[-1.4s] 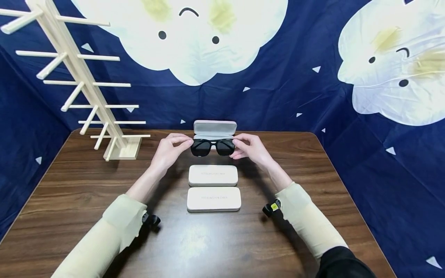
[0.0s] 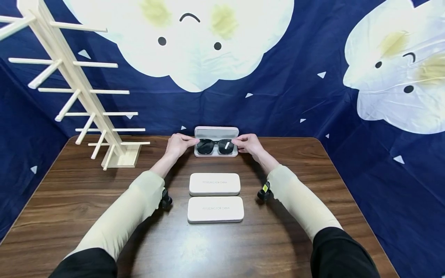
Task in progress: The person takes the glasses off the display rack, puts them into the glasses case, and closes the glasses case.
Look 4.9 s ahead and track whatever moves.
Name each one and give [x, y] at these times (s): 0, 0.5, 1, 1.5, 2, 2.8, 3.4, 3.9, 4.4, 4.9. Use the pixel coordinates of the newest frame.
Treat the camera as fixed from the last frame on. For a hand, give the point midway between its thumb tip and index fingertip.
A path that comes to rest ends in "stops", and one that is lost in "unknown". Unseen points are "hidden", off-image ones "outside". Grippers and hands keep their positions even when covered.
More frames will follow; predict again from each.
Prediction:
right hand: [226, 142] [227, 143] [227, 143] [228, 141] [232, 133] [229, 135] [227, 139] [227, 141] [227, 143] [227, 145]

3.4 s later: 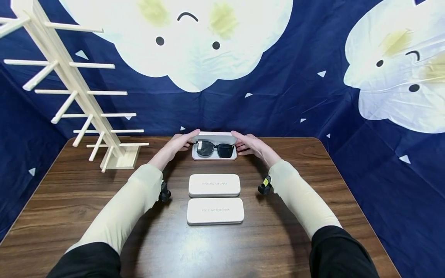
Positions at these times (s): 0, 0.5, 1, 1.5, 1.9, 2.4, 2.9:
left hand: [191, 136] [190, 139] [190, 142] [191, 144] [189, 146] [189, 149] [188, 151]
right hand: [227, 139] [227, 141] [227, 143] [227, 145] [226, 149] [226, 150] [226, 153]

